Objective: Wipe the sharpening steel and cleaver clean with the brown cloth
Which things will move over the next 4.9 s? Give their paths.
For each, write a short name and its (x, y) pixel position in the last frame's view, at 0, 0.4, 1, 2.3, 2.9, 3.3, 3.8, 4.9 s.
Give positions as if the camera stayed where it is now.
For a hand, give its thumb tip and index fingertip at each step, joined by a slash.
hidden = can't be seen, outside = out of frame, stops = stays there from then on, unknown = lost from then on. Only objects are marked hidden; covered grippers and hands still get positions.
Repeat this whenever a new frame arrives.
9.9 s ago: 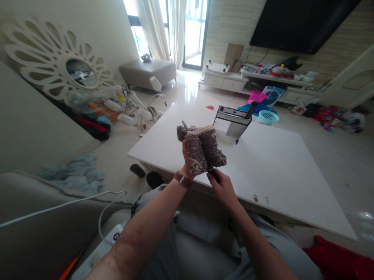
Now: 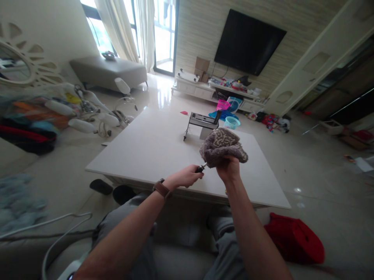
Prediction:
brown patterned cloth: (222, 147) (222, 152) (219, 155) (218, 153) (242, 149) (252, 151) (222, 150) (224, 151)
black-handled sharpening steel: (205, 166) (206, 169) (206, 171) (203, 175) (218, 164) (217, 164) (205, 166) (207, 165)
left hand: (204, 177)/(201, 178) (203, 177)/(199, 180) (213, 176)/(209, 181) (208, 172)/(204, 178) (210, 174)/(205, 177) (206, 170)/(201, 176) (208, 165)/(205, 174) (208, 169)/(203, 175)
right hand: (221, 155)/(223, 149) (228, 150)/(226, 148) (226, 156)/(221, 153) (216, 159)/(216, 155) (240, 149)/(238, 146) (254, 149)/(251, 146) (225, 153)/(224, 150) (226, 152)/(224, 149)

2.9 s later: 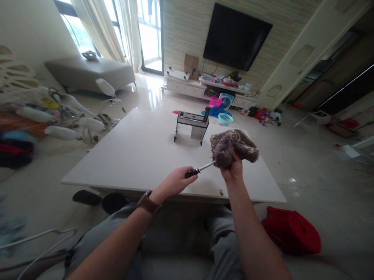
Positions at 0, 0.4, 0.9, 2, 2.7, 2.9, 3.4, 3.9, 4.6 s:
brown patterned cloth: (233, 146) (243, 148) (211, 149) (214, 150) (221, 149) (203, 154) (244, 148) (206, 152) (229, 149)
black-handled sharpening steel: (207, 165) (207, 164) (194, 168) (196, 167) (201, 152) (227, 137) (205, 166) (188, 174) (202, 167)
left hand: (199, 176)/(194, 179) (195, 172)/(191, 179) (196, 167)/(195, 176) (197, 171)/(192, 177) (190, 164)/(189, 173) (192, 171)/(189, 178) (191, 172)/(188, 178) (192, 166)/(189, 178) (190, 170)/(186, 180)
right hand: (230, 147)/(228, 144) (245, 146)/(241, 142) (215, 152)/(214, 148) (215, 151)/(213, 148) (224, 149)/(221, 146) (200, 157)/(203, 151) (245, 146)/(243, 143) (208, 153)/(207, 148) (228, 148)/(229, 145)

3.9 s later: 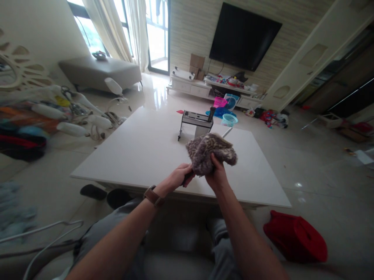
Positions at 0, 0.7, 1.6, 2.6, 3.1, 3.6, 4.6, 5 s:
brown patterned cloth: (210, 152) (234, 150) (210, 153) (221, 150) (213, 152) (245, 150) (237, 150) (241, 153)
black-handled sharpening steel: (192, 173) (205, 167) (235, 141) (199, 159) (195, 168) (203, 159) (205, 168) (172, 153)
left hand: (196, 165)/(192, 177) (193, 169)/(189, 179) (199, 168)/(196, 174) (198, 165)/(198, 171) (194, 166)/(193, 176) (193, 170)/(190, 175) (195, 178)/(192, 181) (167, 166)/(164, 170)
right hand: (212, 153)/(211, 148) (232, 149)/(233, 145) (209, 153)/(211, 150) (222, 150)/(222, 146) (212, 152)/(216, 148) (249, 148)/(244, 143) (236, 148)/(234, 145) (244, 151)/(240, 148)

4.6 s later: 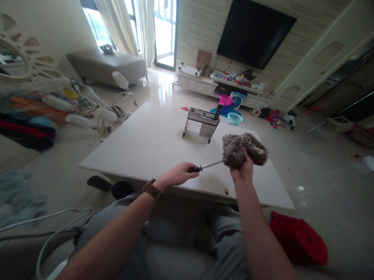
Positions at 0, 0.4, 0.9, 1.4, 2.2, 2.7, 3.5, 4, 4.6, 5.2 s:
brown patterned cloth: (243, 149) (248, 152) (247, 153) (241, 154) (198, 160) (191, 154) (195, 158) (196, 160) (196, 162) (195, 168)
black-handled sharpening steel: (210, 165) (178, 149) (165, 150) stops
left hand: (200, 174)/(197, 178) (172, 161)/(169, 165) (163, 162)/(162, 164) (160, 165)/(156, 161) (189, 156)/(188, 150) (180, 150)/(177, 141) (184, 156)/(174, 141) (183, 157)/(178, 157) (183, 159)/(179, 158) (183, 156)/(181, 153)
right hand: (243, 147)/(240, 143) (250, 151)/(247, 147) (251, 151)/(245, 147) (250, 152)/(243, 148) (211, 154)/(206, 151) (208, 156)/(212, 147) (213, 155)/(216, 152) (215, 158)/(216, 153) (215, 161)/(216, 156) (214, 157)/(215, 155)

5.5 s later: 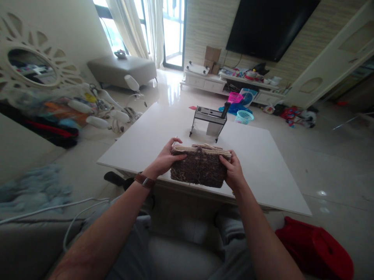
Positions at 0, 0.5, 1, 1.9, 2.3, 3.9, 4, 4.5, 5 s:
brown patterned cloth: (199, 166) (197, 183) (195, 169) (228, 166) (233, 177) stops
black-handled cleaver: (214, 128) (214, 128) (214, 128) (214, 128) (214, 128) hidden (213, 125) (208, 151) (208, 152)
left hand: (187, 156)/(181, 144) (200, 189)/(204, 177) (191, 156)/(193, 153) (186, 157)/(185, 158) (186, 154)/(187, 156) (181, 148)/(182, 152) (182, 147)/(183, 151) (187, 150)/(187, 153) (187, 151)/(188, 154)
right hand: (220, 156)/(226, 156) (205, 173)/(206, 163) (226, 154)/(214, 157) (242, 163)/(237, 161) (253, 159)/(260, 160) unknown

